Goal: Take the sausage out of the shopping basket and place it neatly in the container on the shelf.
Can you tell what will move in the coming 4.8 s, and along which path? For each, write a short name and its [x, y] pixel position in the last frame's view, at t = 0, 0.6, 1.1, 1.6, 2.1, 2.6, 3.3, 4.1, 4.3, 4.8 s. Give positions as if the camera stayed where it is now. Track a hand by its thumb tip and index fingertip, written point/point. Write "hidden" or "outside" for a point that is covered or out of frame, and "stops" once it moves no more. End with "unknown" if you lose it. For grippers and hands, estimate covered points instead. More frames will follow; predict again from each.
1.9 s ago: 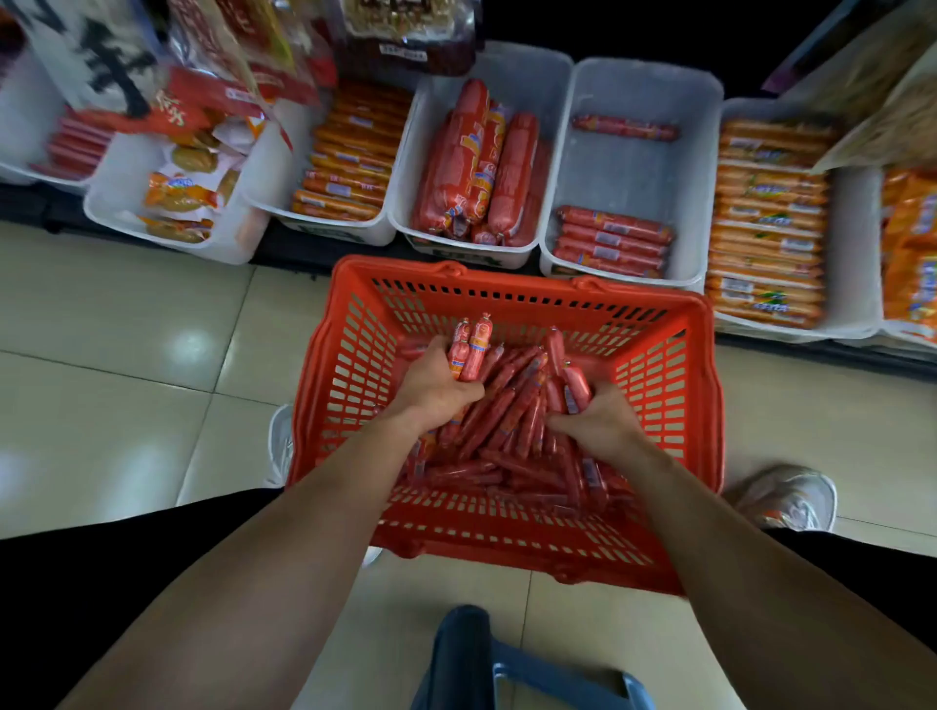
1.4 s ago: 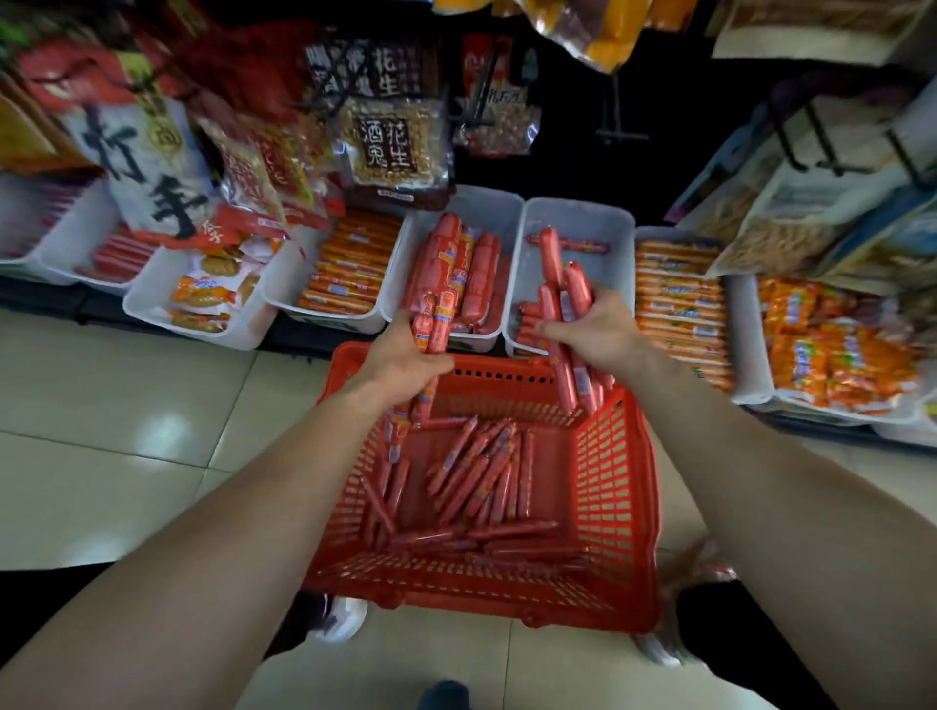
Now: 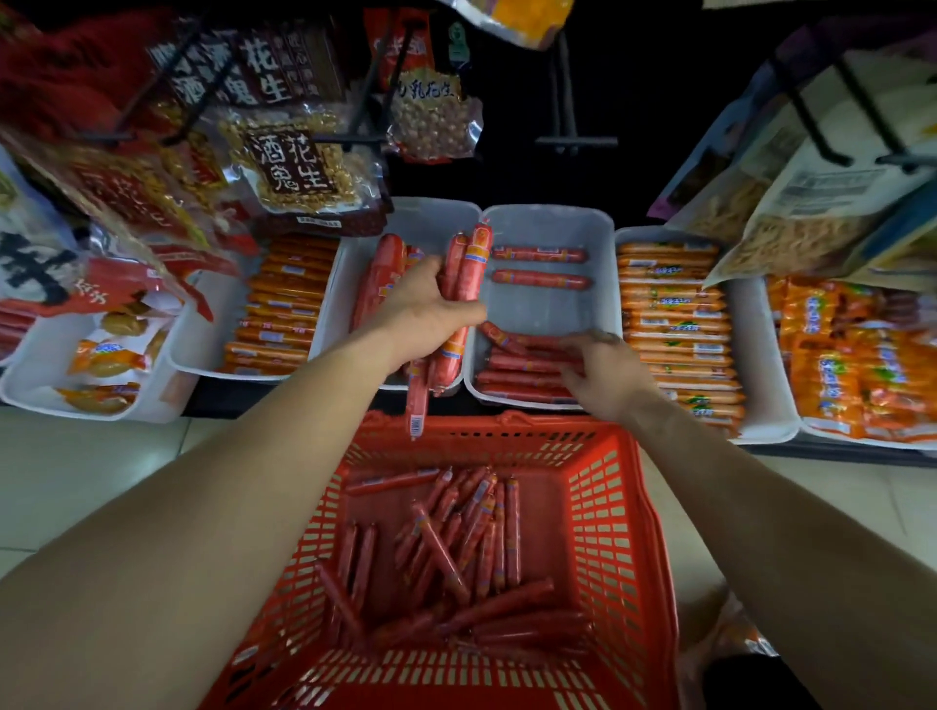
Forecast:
bunch of thin red sausages: [451, 315] [549, 324] [543, 339] [551, 324] [540, 323] [540, 323] [540, 323] [540, 323] [540, 323] hidden
bunch of thin red sausages: [530, 356] [546, 367] stops
bunch of thin red sausages: hidden hidden hidden hidden hidden [423, 531] [427, 526] [381, 534] [374, 495] [372, 342]
bunch of thin red sausages: hidden hidden hidden hidden hidden [506, 534] [499, 541] [517, 536] [538, 488] [520, 297]
left hand: [486, 312]/[471, 284] [553, 350]/[580, 297] [559, 329]/[548, 290] [564, 327]/[557, 305] [419, 534]/[413, 513] [441, 560]/[405, 501] [456, 552]/[421, 518] [401, 572]/[377, 527] [386, 546]/[364, 504] [387, 391]/[360, 354]
right hand: [566, 372]/[559, 347] [624, 382]/[623, 373] [622, 377]/[623, 373] [625, 380]/[623, 381] [555, 488]/[563, 453] [476, 562]/[527, 521] [469, 566]/[492, 548] [476, 569]/[500, 543] [487, 528]/[513, 498] [486, 333]/[505, 284]

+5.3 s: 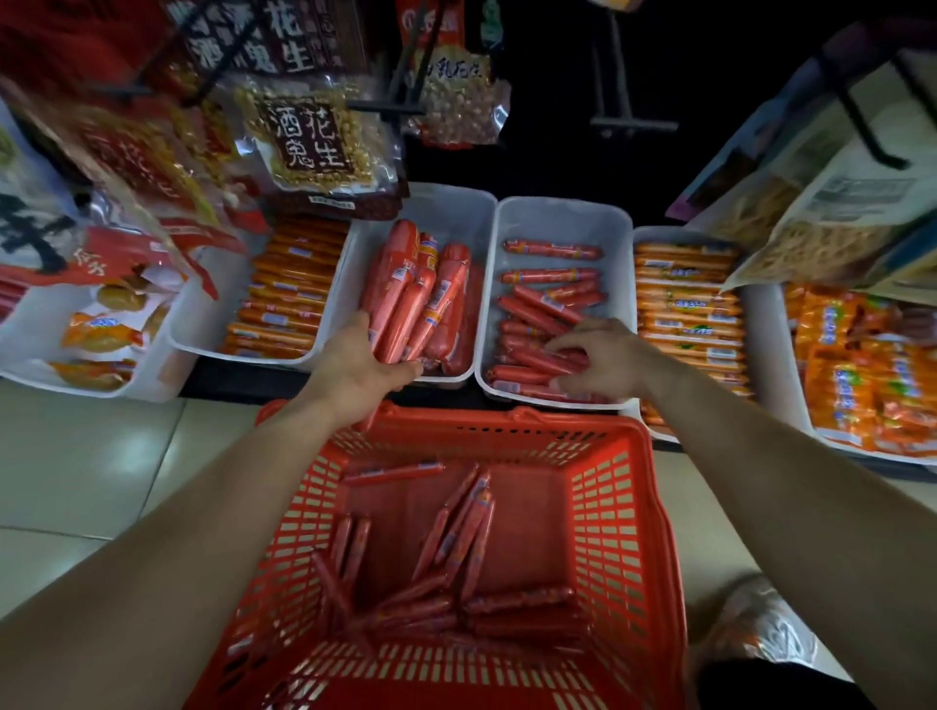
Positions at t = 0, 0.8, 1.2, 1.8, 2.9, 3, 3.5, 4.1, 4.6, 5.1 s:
bunch of thin red sausages: [403, 322] [560, 328] [552, 329] stops
bunch of thin red sausages: [545, 334] [561, 364] stops
bunch of thin red sausages: hidden hidden hidden [395, 597] [411, 555] [413, 562] [402, 565] [406, 538] [395, 539] [387, 523]
bunch of thin red sausages: hidden hidden hidden [509, 615] [515, 619] [512, 618] [523, 578] [522, 565] [506, 566] [525, 559]
left hand: [424, 367]/[396, 330] [557, 360]/[569, 297] [496, 401]/[488, 368] [390, 645]/[390, 567] [420, 567]/[413, 528] [428, 572]/[422, 544] [416, 587]/[404, 553] [422, 548]/[389, 505] [413, 553]/[391, 517] [405, 550]/[392, 526]
right hand: [552, 382]/[548, 349] [634, 370]/[638, 365] [631, 380]/[636, 355] [514, 646]/[517, 578] [510, 664]/[517, 605] [511, 667]/[514, 614] [520, 637]/[524, 574] [505, 601]/[540, 564] [491, 602]/[519, 558] [495, 599]/[521, 563]

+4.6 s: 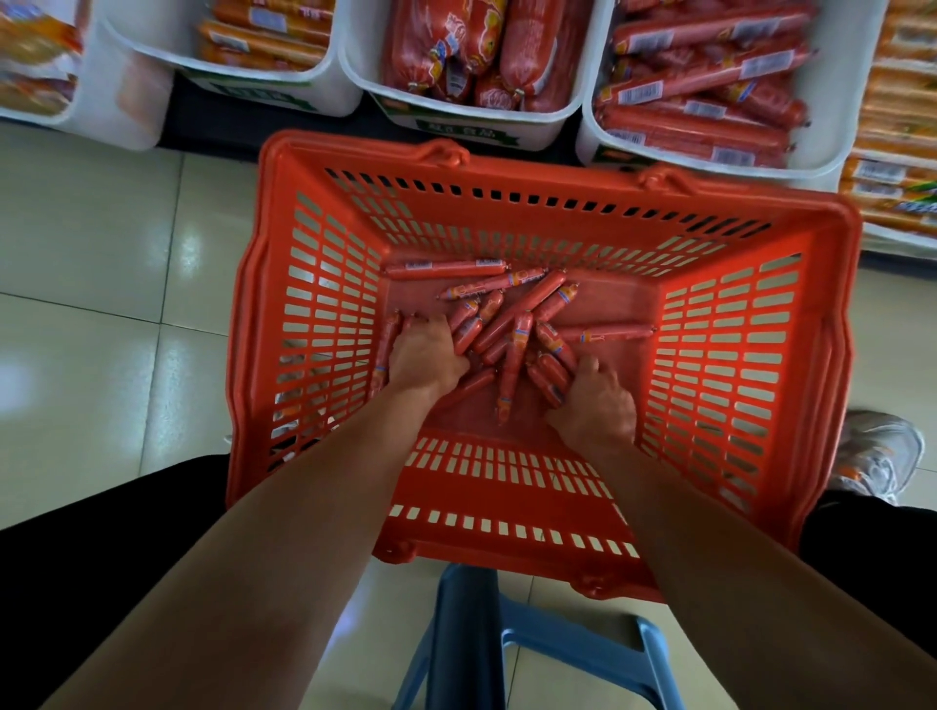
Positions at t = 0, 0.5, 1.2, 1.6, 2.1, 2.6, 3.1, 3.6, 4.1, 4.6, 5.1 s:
bunch of thin red sausages: [442, 344] [437, 324] [427, 97] outside outside outside stops
bunch of thin red sausages: [565, 381] [606, 377] outside [735, 46] [744, 88] stops
bunch of thin red sausages: hidden hidden [392, 374] [392, 374] [392, 374] [392, 374] [397, 355] [425, 367] [432, 367] [446, 394] [454, 291]
bunch of thin red sausages: hidden hidden [566, 369] [566, 369] [566, 369] [566, 369] [570, 365] [581, 330] [575, 348] [532, 332] [573, 353]
left hand: [465, 359]/[439, 320] [463, 354]/[447, 326] [463, 117]/[445, 45] outside [754, 32]/outside [510, 250]/[509, 206] [432, 393]/[386, 323] [437, 377]/[404, 335] [448, 382]/[428, 346] [458, 421]/[454, 378] [458, 314]/[445, 276]
right hand: [547, 413]/[583, 374] [569, 413]/[602, 378] [726, 67]/outside [796, 51]/outside [913, 50]/[920, 11] [835, 157]/[830, 119] [559, 381]/[574, 359] [571, 345]/[580, 323] [574, 355]/[584, 328] [551, 327]/[526, 302] [562, 368]/[583, 335]

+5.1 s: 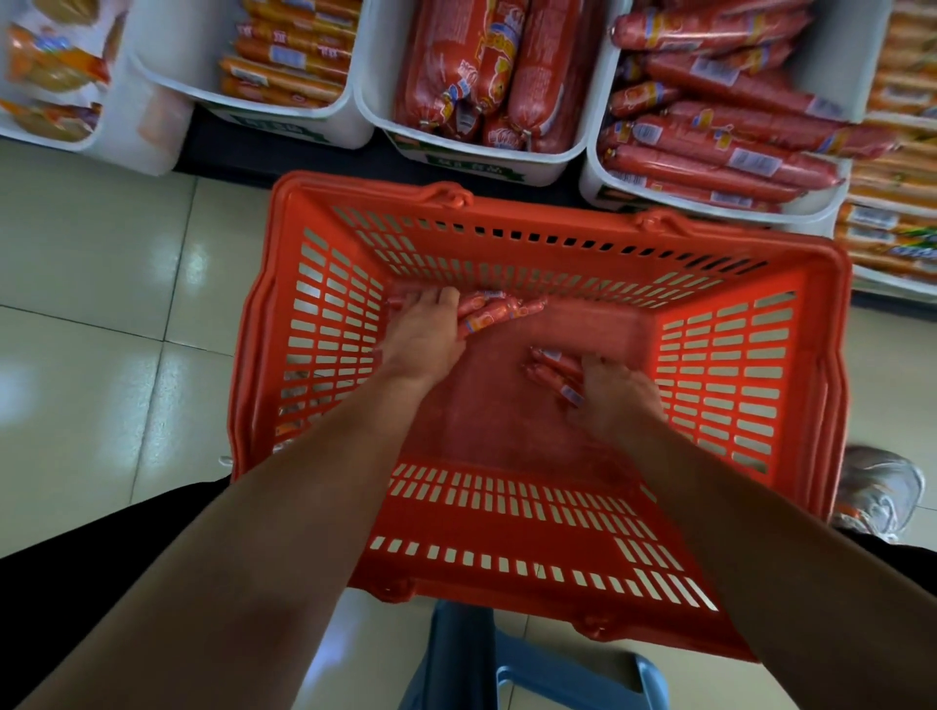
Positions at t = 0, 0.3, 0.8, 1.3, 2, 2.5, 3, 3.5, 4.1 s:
bunch of thin red sausages: [457, 316] [460, 325] [471, 360] [478, 360] [465, 299] [502, 6] outside [737, 24] outside
bunch of thin red sausages: [574, 381] [574, 382] [598, 391] [576, 370] [720, 320] outside outside outside hidden
left hand: [461, 339]/[449, 301] [468, 333]/[461, 298] [482, 385]/[453, 346] [497, 386]/[471, 351] [481, 360]/[455, 275] [532, 72]/outside [621, 21]/outside [763, 71]/outside [708, 17]/outside
right hand: [562, 395]/[584, 363] [562, 403]/[582, 365] [574, 408]/[607, 389] [550, 382]/[583, 365] [694, 380]/[735, 305] [804, 61]/outside [837, 21]/outside outside [800, 18]/outside

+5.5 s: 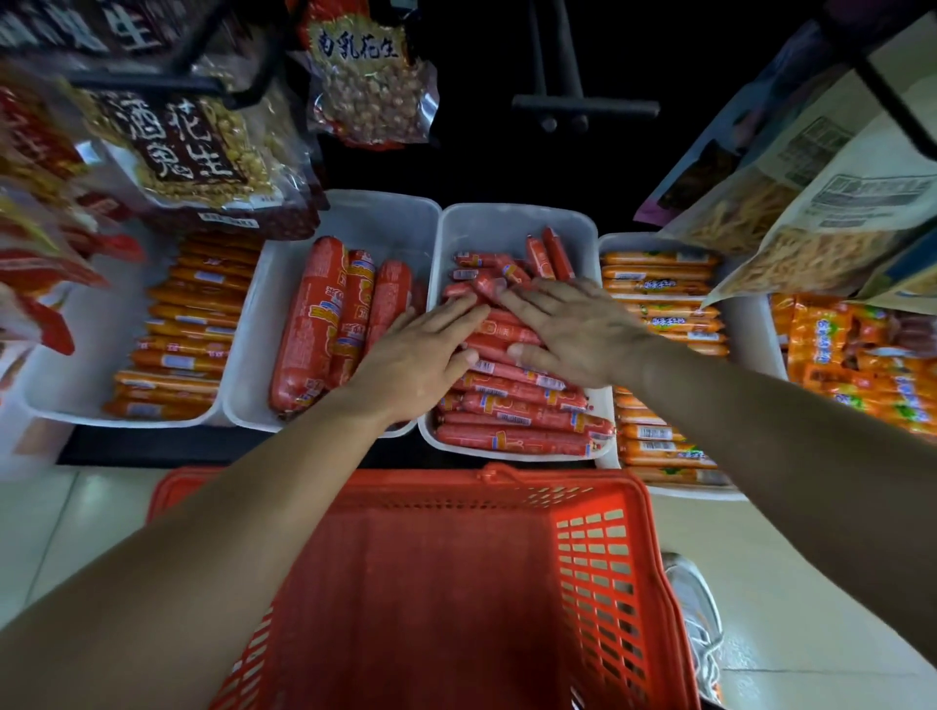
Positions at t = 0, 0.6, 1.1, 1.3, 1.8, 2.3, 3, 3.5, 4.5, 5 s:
left hand: [475, 348]/[484, 297] [492, 340]/[471, 277] [461, 310]/[467, 285] [464, 311]/[468, 291] [474, 318]/[467, 289] [437, 296]/[451, 296] [428, 317]/[431, 298] [433, 329]/[432, 305] [410, 355]/[426, 328] [412, 365]/[431, 330]
right hand: [510, 345]/[505, 277] [505, 327]/[521, 265] [498, 332]/[484, 305] [519, 299]/[554, 260] [566, 284]/[567, 260] [497, 304]/[496, 286] [491, 298]/[492, 236] [505, 315]/[498, 245] [462, 396]/[464, 336] [489, 373]/[485, 320]

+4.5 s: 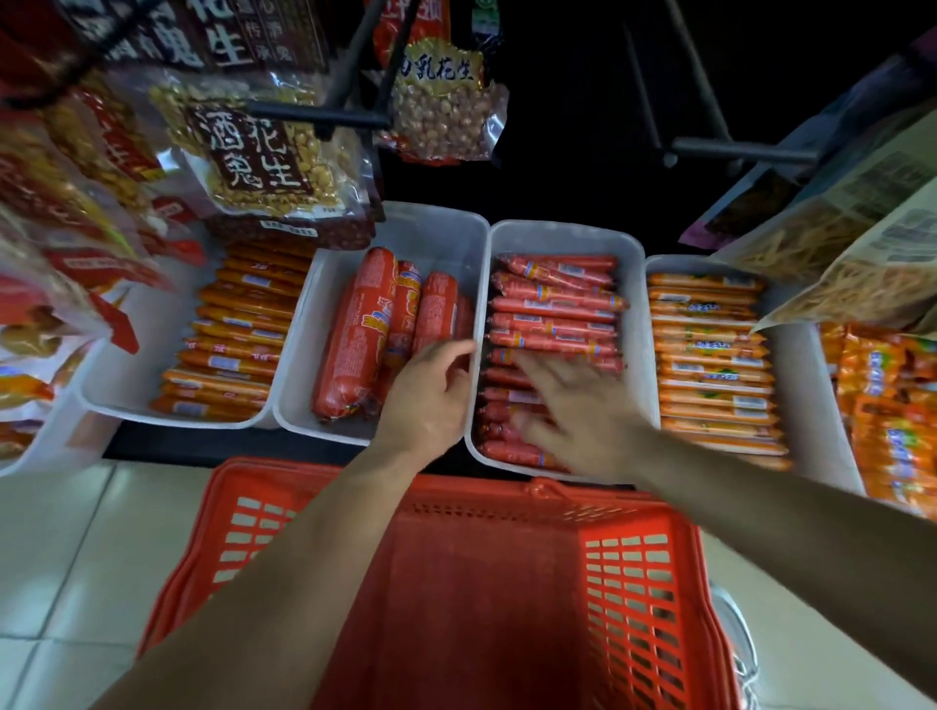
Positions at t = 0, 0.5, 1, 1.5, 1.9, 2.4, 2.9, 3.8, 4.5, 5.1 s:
left hand: [459, 369]/[475, 343] [460, 379]/[480, 345] [463, 373]/[482, 349] [459, 371]/[481, 349] [465, 369]/[484, 350] [476, 341]/[488, 325] [456, 352]/[470, 337] [462, 351]/[480, 342] [468, 354]/[480, 335] [495, 340]/[489, 310]
right hand: [514, 413]/[513, 352] [540, 391]/[533, 337] [531, 392]/[524, 335] [516, 421]/[516, 354] [524, 329]/[537, 262] [534, 283]/[546, 238] [524, 360]/[518, 308] [509, 412]/[489, 381] [505, 436]/[489, 415] [523, 341]/[522, 287]

